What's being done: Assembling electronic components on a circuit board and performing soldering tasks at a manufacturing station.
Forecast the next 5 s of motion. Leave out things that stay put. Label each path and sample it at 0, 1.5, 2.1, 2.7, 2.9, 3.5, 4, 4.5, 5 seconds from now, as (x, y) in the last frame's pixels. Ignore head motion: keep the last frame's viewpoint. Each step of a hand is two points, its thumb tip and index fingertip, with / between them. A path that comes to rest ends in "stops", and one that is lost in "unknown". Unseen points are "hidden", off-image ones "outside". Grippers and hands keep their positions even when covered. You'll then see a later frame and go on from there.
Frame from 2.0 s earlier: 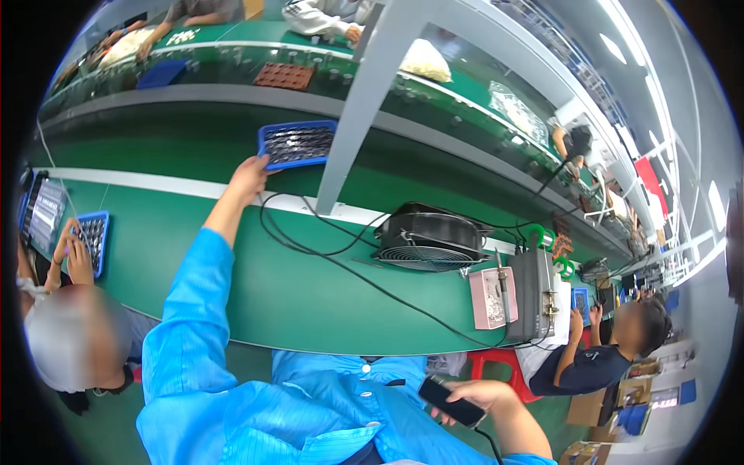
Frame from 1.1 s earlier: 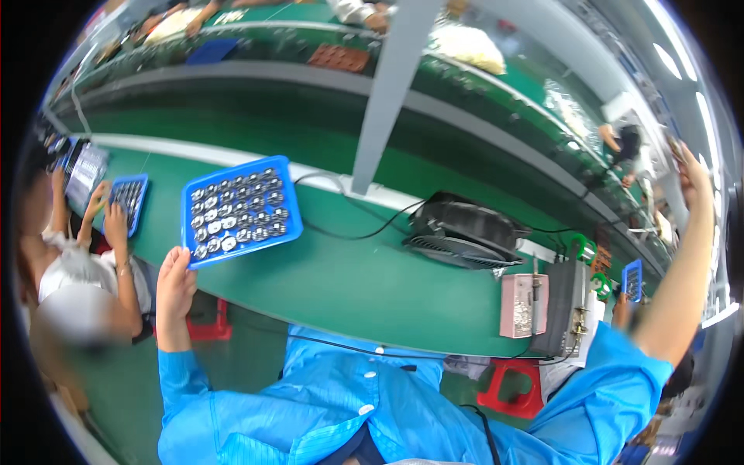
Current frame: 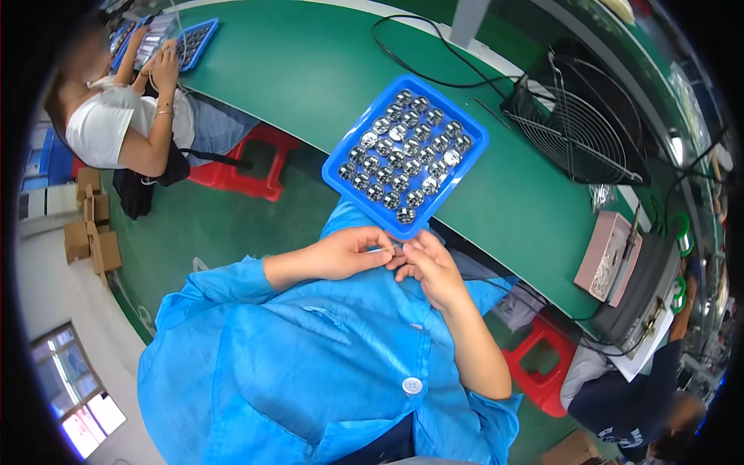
blue tray of round circuit boards: (406, 156) (483, 209) (503, 196) stops
soldering iron: (624, 256) (624, 256) (626, 254) (635, 325) (622, 303) (569, 270) (496, 243) stops
black solder wire feed tube: (401, 253) (459, 257) (462, 271) (478, 276) (477, 275) (451, 238) (431, 226) (436, 231) (436, 233)
left hand: (384, 248)/(392, 245) (442, 222)/(442, 221) (423, 236)/(428, 222) (448, 226)/(448, 213) (451, 223)/(451, 208) (438, 167)/(445, 163) (427, 180)/(436, 177) (429, 184)/(438, 180) (431, 190)/(436, 180)
right hand: (407, 245)/(396, 233) (555, 229)/(561, 223) (627, 277)/(625, 260) (639, 327)/(636, 321) (624, 308)/(619, 305) (590, 298)/(581, 283) (493, 270)/(512, 264) (490, 267)/(504, 261) (486, 266)/(501, 264)

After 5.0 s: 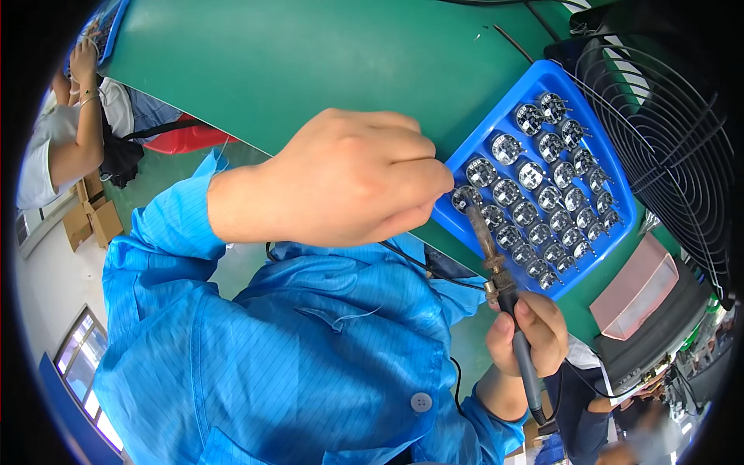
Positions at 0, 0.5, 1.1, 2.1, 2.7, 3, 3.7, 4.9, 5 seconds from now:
soldering iron: (506, 293) (498, 290) (507, 298) (526, 262) (527, 253) (554, 269) (557, 238) (569, 247) (566, 245)
black solder wire feed tube: (424, 267) (427, 265) (433, 263) (413, 239) (417, 237) (418, 226) (394, 220) stops
left hand: (421, 195)/(430, 182) (417, 198)/(439, 190) (423, 189)/(444, 187) (439, 154)/(450, 149) (441, 152)/(455, 148) (452, 132)/(470, 130) (463, 134)/(482, 126) (458, 118)/(471, 106) (456, 124)/(468, 112)
right hand: (492, 315)/(514, 309) (488, 316)/(518, 310) (500, 330)/(532, 315) (510, 297)/(539, 287) (510, 299)/(541, 288) (537, 316)/(560, 298) (543, 276)/(563, 265) (556, 294)/(578, 276) (555, 292)/(576, 275)

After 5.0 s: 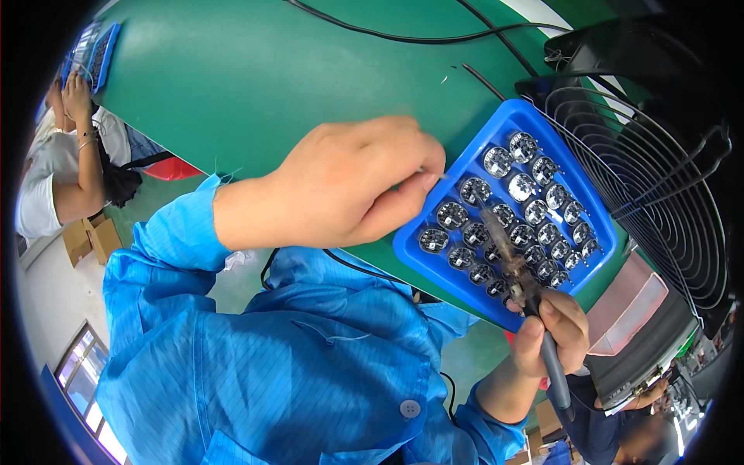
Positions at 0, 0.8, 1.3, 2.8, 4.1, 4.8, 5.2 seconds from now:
soldering iron: (527, 294) (527, 291) (526, 294) (553, 333) (519, 306) (522, 299) (523, 300)
black solder wire feed tube: (366, 271) (364, 271) (367, 273) (408, 289) (383, 275) stops
left hand: (426, 179)/(436, 169) (434, 184)/(446, 175) (436, 187)/(446, 181) (416, 231)/(415, 194) (420, 195)/(429, 188) (423, 196)/(436, 190) (425, 198)/(441, 193)
right hand: (524, 328)/(549, 309) (522, 311)/(547, 296) (523, 320)/(548, 304) (555, 377)/(577, 344) (515, 329)/(541, 310) (518, 323)/(544, 305) (519, 328)/(546, 305)

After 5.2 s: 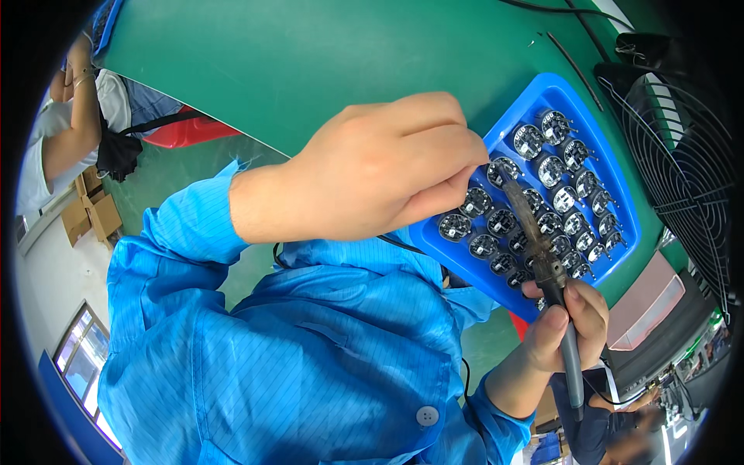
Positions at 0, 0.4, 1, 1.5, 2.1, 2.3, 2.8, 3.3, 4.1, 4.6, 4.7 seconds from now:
blue tray of round circuit boards: (535, 200) (535, 200) (535, 200) (536, 207) (551, 215) (561, 221) (558, 226) (543, 223) (537, 223) stops
soldering iron: (550, 285) (551, 288) (616, 355) (612, 368) (627, 310) (636, 303) (636, 298) (633, 300) (642, 337) (652, 323) (659, 316)
black solder wire feed tube: (403, 245) (404, 246) (400, 246) (417, 260) (459, 105) stops
left hand: (455, 163)/(477, 158) (446, 163)/(473, 160) (445, 171)/(455, 151) (444, 187)/(480, 134) (434, 121)/(463, 55) (446, 164)/(493, 148) (466, 171)/(476, 123) (451, 162)/(446, 142) (448, 168)/(445, 145) (450, 178)/(452, 159) (444, 166)/(445, 148)
right hand: (546, 315)/(572, 292) (552, 321)/(574, 293) (610, 385)/(618, 362) (610, 385)/(614, 369) (620, 349)/(630, 312) (627, 341)/(637, 310) (627, 340)/(640, 307) (622, 347)/(638, 312) (624, 368)/(633, 342) (636, 354)/(645, 325) (641, 349)/(650, 318)

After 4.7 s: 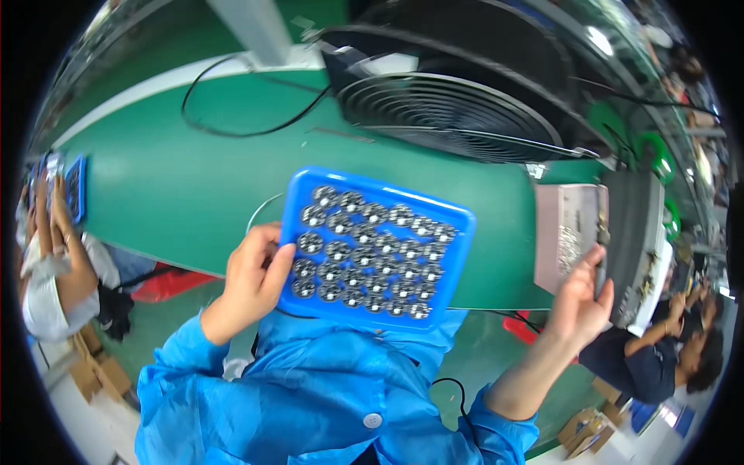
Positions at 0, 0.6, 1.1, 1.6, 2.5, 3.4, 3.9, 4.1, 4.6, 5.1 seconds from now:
blue tray of round circuit boards: (374, 251) (361, 250) (437, 295) (649, 328) (648, 284) (668, 290) (684, 286) (681, 287) (665, 282) (664, 267)
blue tray of round circuit boards: hidden (536, 17) (536, 17) (536, 17) (536, 17) (443, 1) outside outside hidden hidden
soldering iron: (602, 238) (594, 219) stops
left hand: (292, 249)/(288, 238) (278, 237)/(277, 237) (330, 254)/(331, 254) (343, 249)/(349, 260) (168, 103)/(181, 109) outside/(353, 10) outside outside outside unknown
right hand: (611, 279)/(598, 247) (586, 254)/(567, 233) (488, 342)/(474, 311) (639, 399)/(635, 378) (638, 310)/(630, 296) (659, 321)/(658, 310) (675, 332)/(674, 318) (672, 334)/(671, 320) (654, 334)/(650, 318) (655, 321)/(641, 304)

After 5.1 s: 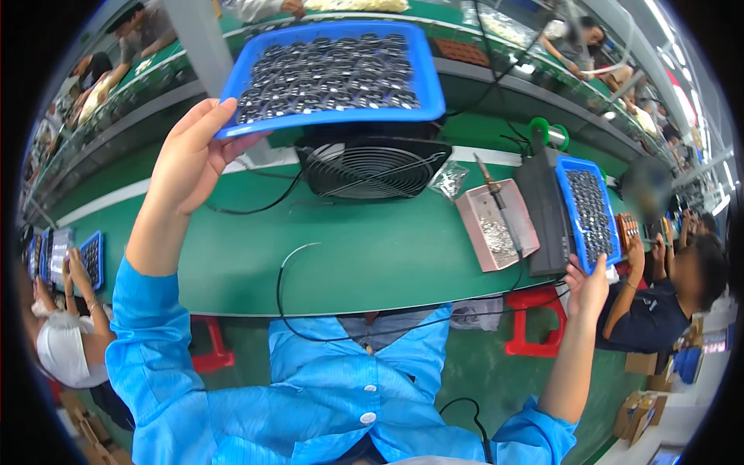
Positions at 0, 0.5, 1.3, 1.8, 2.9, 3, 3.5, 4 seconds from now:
blue tray of round circuit boards: (331, 77) (270, 208) (321, 282) (322, 276) (303, 281) (303, 281) (319, 282) (294, 280)
left hand: (224, 98)/(243, 105) (196, 221)/(202, 223) (254, 302)/(253, 299) (253, 314)/(252, 306) (257, 323)/(256, 313) (258, 324)/(258, 314) (258, 310)/(258, 306) (232, 297)/(234, 295)
right hand: (606, 257)/(587, 253) (584, 299)/(576, 296) (410, 364)/(421, 315) (405, 361)/(419, 319) (411, 348)/(415, 321) (411, 349)/(416, 321) (408, 351)/(420, 313) (399, 347)/(401, 314)

